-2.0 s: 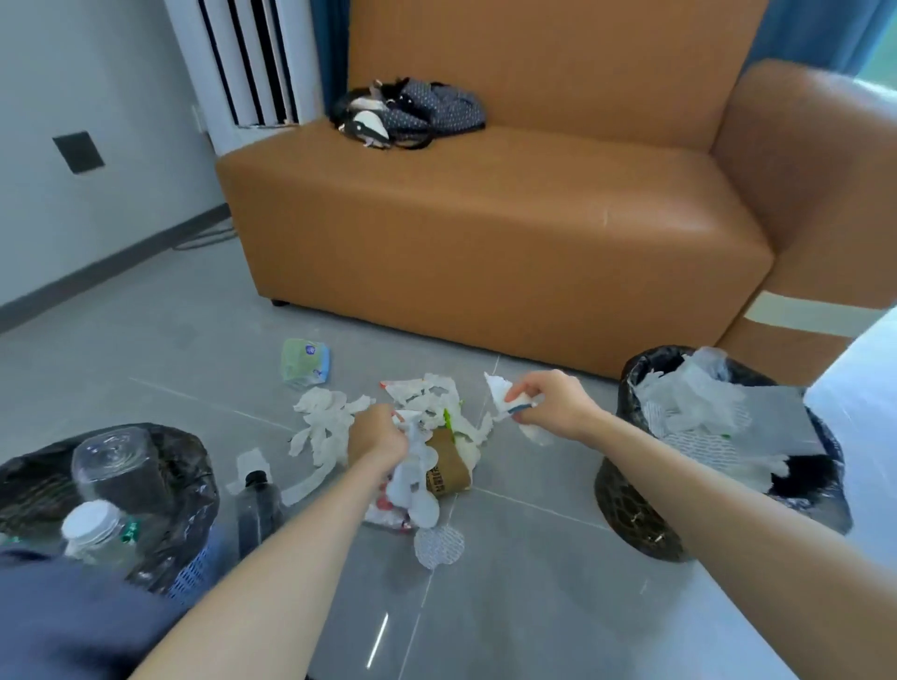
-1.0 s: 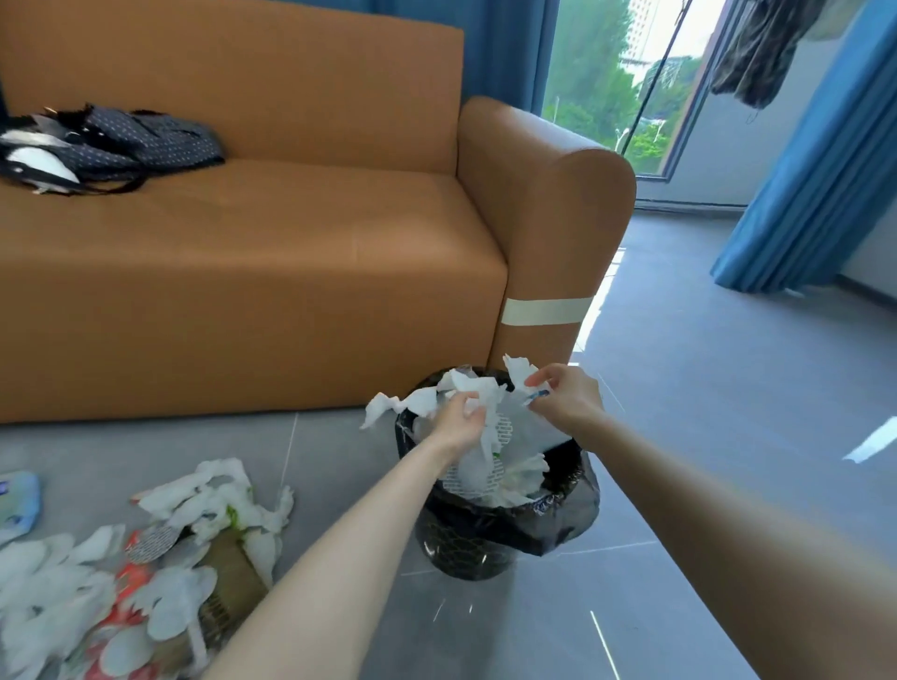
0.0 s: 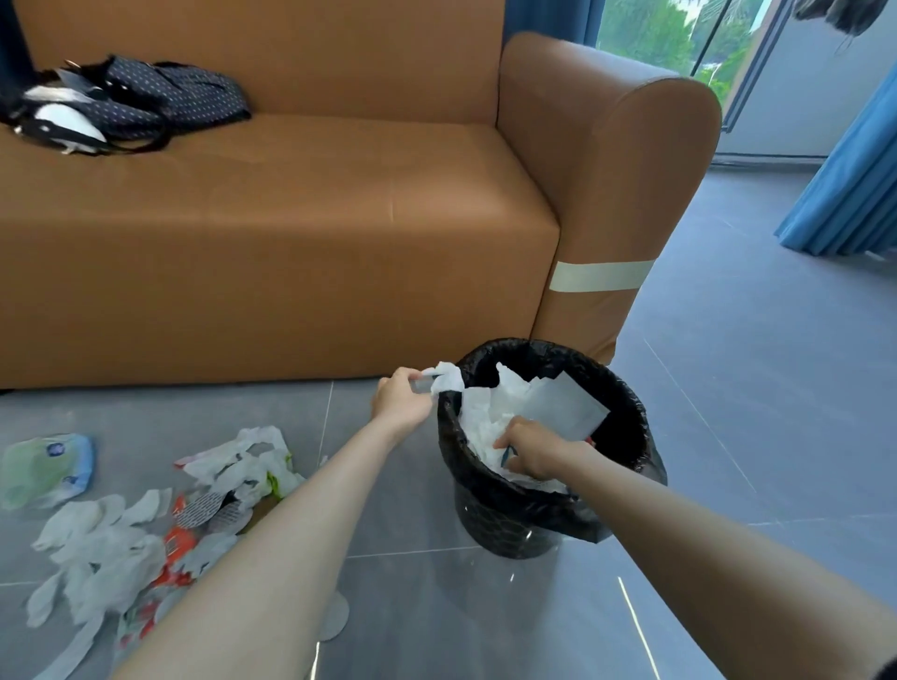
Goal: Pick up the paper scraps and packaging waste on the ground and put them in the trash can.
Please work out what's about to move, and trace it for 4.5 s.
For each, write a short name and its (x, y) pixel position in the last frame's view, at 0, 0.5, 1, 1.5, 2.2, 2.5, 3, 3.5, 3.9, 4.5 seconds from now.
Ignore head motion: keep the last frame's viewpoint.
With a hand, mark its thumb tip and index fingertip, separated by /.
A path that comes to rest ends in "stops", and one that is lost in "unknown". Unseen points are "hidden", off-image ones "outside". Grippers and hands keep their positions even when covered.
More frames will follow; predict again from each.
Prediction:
bunch of white tissue scraps: (444, 377) (485, 415) (485, 415) (485, 415) hidden hidden hidden hidden hidden hidden
white wrapper with blue stripe: (502, 449) (506, 469) (510, 449) stops
brown paper packaging: (262, 510) (262, 510) (262, 510) (262, 510) (262, 510) (266, 552) (255, 515) (252, 507) (229, 531) (172, 501)
clear plastic bag with red print: (165, 575) (165, 575) (165, 575) (165, 575) (165, 575) (165, 575) (180, 614) (201, 619) (191, 628) (151, 573)
left hand: (420, 394)/(421, 374) (454, 364)/(464, 346) (419, 348)/(428, 331) (216, 343)/(236, 318) (145, 586)/(165, 557) (144, 609)/(152, 567) (152, 594)/(154, 546) (257, 604)/(207, 555) (230, 617)/(167, 579) (165, 559)/(154, 520)
right hand: (511, 456)/(500, 443) (528, 475)/(493, 467) (534, 410)/(508, 397) (358, 369)/(333, 369) (234, 606)/(216, 549) (261, 609)/(213, 563) (278, 527)/(246, 509) (281, 515)/(250, 496) (269, 534)/(237, 516) (265, 504)/(213, 477)

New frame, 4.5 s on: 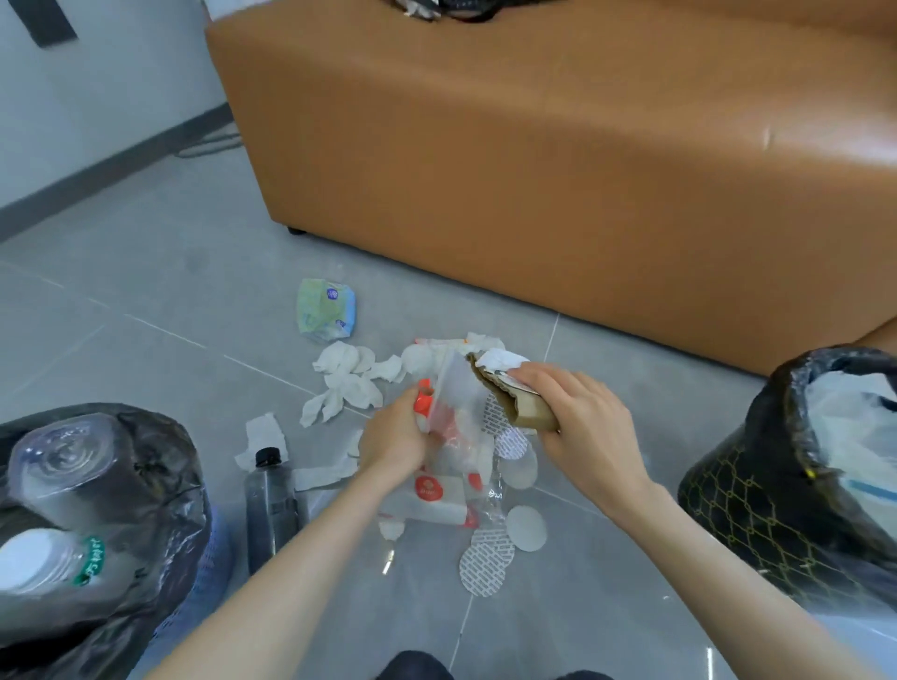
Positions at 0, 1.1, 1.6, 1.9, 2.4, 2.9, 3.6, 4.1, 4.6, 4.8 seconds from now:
brown paper packaging: (516, 394) outside outside outside hidden hidden hidden hidden hidden hidden
clear plastic bag with red print: (448, 442) outside outside outside (894, 488) (834, 487) (881, 470) stops
left hand: (441, 430)/(434, 391) outside/(893, 252) outside outside (889, 491)/(873, 438) (844, 481)/(825, 457) outside (556, 388)/(560, 357) (466, 479)/(467, 439) (469, 479)/(467, 439)
right hand: (550, 424)/(516, 380) outside outside outside outside (838, 526)/(819, 463) outside (702, 434)/(673, 397) (537, 502)/(530, 447) (533, 487)/(522, 438)

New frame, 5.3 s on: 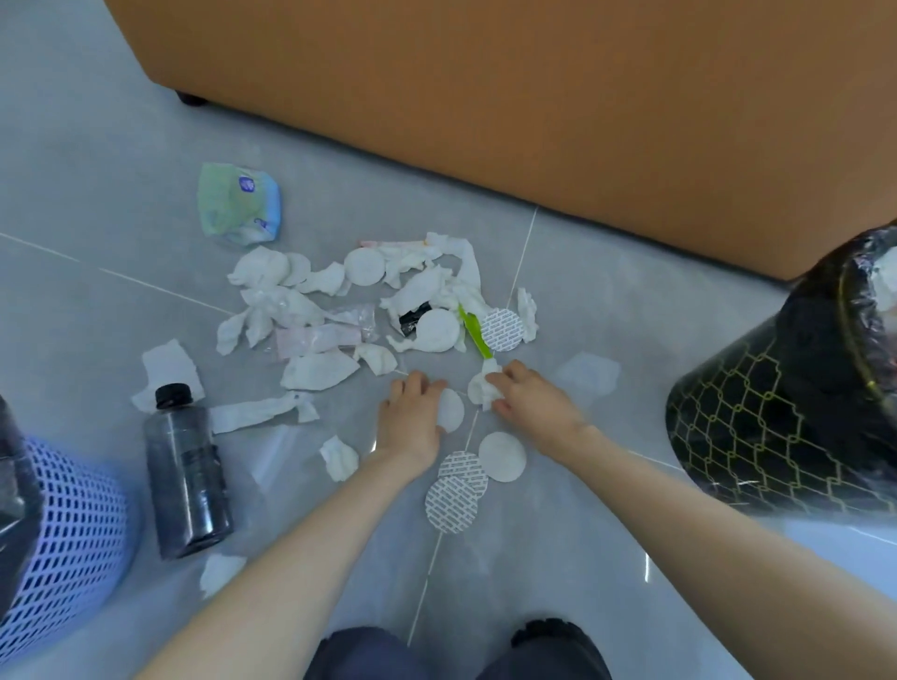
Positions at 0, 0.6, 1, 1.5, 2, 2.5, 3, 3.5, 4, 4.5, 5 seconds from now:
bunch of round seals and clear wrapper: (448, 409) (453, 474) (456, 513) (452, 501) (362, 398) (349, 380) (357, 372) (528, 136) outside outside outside
bunch of printed round seals and tissue: (485, 390) (505, 450) (497, 465) (505, 404) (467, 347) (441, 389) (470, 384) (649, 254) outside outside outside
left hand: (440, 420)/(443, 373) (452, 457)/(447, 460) (462, 514)/(455, 484) (459, 500)/(440, 464) (366, 391)/(358, 389) (357, 370)/(337, 363) (361, 366)/(347, 366) (539, 137)/(524, 131) outside outside outside
right hand: (497, 398)/(493, 373) (509, 431)/(532, 445) (499, 478)/(505, 446) (509, 397)/(518, 402) (468, 341)/(480, 334) (446, 390)/(450, 381) (477, 384)/(483, 372) (675, 250)/(699, 200) outside outside outside

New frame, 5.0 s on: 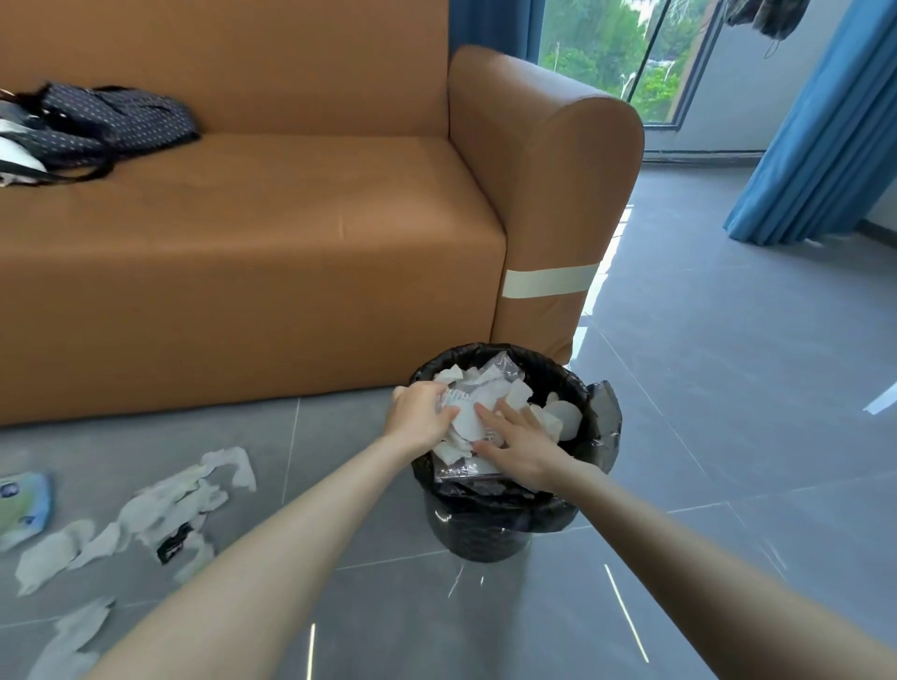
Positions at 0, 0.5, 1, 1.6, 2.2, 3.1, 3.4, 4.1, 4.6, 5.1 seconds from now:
wad of white tissue scraps: (70, 638) (70, 638) (70, 638) (70, 638) (70, 638) (111, 625) (85, 556) (85, 551) (112, 592) (104, 468)
green strip with white disc and scraps: (212, 592) (212, 592) (212, 592) (212, 592) (212, 592) (206, 609) (180, 539) (204, 521) (218, 599) (211, 474)
twisted white tissue with round seal: hidden hidden hidden hidden hidden hidden hidden (153, 580) (159, 593) (173, 601)
left hand: (454, 401)/(444, 379) (428, 393)/(426, 372) (371, 380)/(379, 346) (51, 536)/(54, 500) outside/(79, 621) (95, 654)/(103, 636) (71, 587)/(52, 551) (110, 567)/(118, 535) (94, 624)/(112, 602) (117, 469)/(92, 481)
right hand: (473, 438)/(477, 401) (476, 453)/(479, 412) (483, 391)/(458, 356) (232, 498)/(219, 466) (194, 625)/(181, 561) (198, 607)/(190, 586) (168, 539)/(172, 502) (177, 563)/(165, 556) (209, 583)/(201, 573) (223, 449)/(229, 436)

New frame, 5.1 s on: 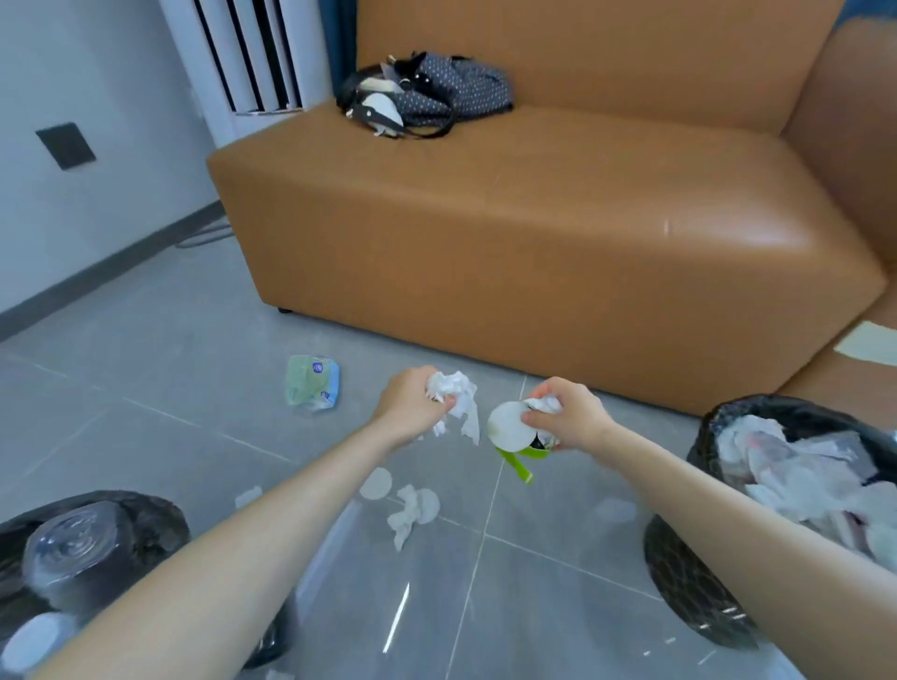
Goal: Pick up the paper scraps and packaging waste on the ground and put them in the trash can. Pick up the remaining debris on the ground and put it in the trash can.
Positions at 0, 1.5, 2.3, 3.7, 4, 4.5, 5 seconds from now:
wad of white tissue scraps: (454, 397) (848, 459) (792, 474) (782, 472) (782, 472) hidden hidden
green strip with white disc and scraps: (520, 435) outside (824, 505) (893, 553) hidden hidden hidden
dark plastic bottle with black cap: (273, 631) (273, 631) (273, 631) (273, 631) (273, 631) (254, 577) (268, 519)
left hand: (450, 398)/(438, 402) (849, 474)/(813, 409) (779, 497)/(775, 443) (416, 413)/(420, 379) (318, 501)/(313, 463) (291, 590)/(240, 549) (310, 549)/(254, 488)
right hand: (525, 414)/(530, 404) outside (749, 510)/(764, 470) (554, 431)/(533, 428) (422, 486)/(416, 476) (380, 542)/(377, 525) (363, 502)/(353, 486)

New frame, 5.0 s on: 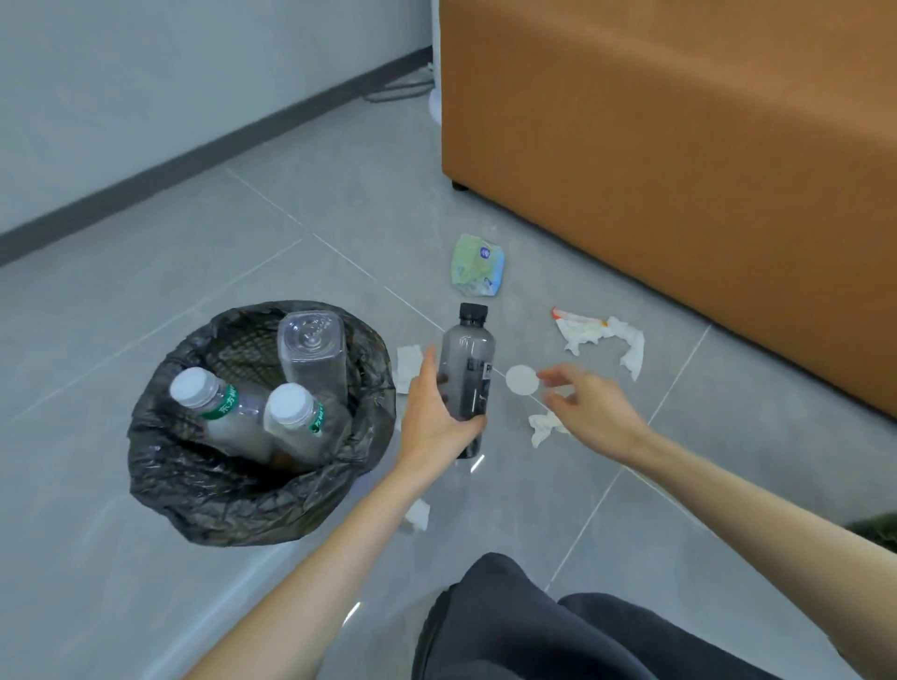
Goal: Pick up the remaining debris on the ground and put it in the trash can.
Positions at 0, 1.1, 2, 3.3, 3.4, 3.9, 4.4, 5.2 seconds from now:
dark plastic bottle with black cap: (467, 376) (232, 328) (244, 383) hidden hidden hidden hidden hidden
flat white paper scrap: (408, 366) (408, 366) (408, 366) (416, 365) (425, 368) (504, 367) (534, 388) (539, 395)
twisted white tissue with round seal: (547, 425) (547, 425) (547, 425) (544, 420) (545, 419) (562, 427) (565, 424) (620, 364)
white round seal: (521, 380) (521, 380) (521, 380) (521, 380) (521, 380) (521, 380) (535, 386) (539, 389)
left hand: (493, 415)/(454, 344) (266, 347)/(189, 312) (449, 451)/(461, 422) (427, 384)/(404, 376) (427, 389)/(412, 380) (505, 373)/(496, 373) (535, 393)/(524, 381) (536, 394)/(532, 368)
right hand: (547, 392)/(535, 375) (430, 364)/(406, 349) (532, 392)/(513, 375) (541, 432)/(545, 403) (547, 427)/(549, 401) (553, 430)/(562, 426) (556, 428)/(566, 424) (619, 366)/(625, 363)

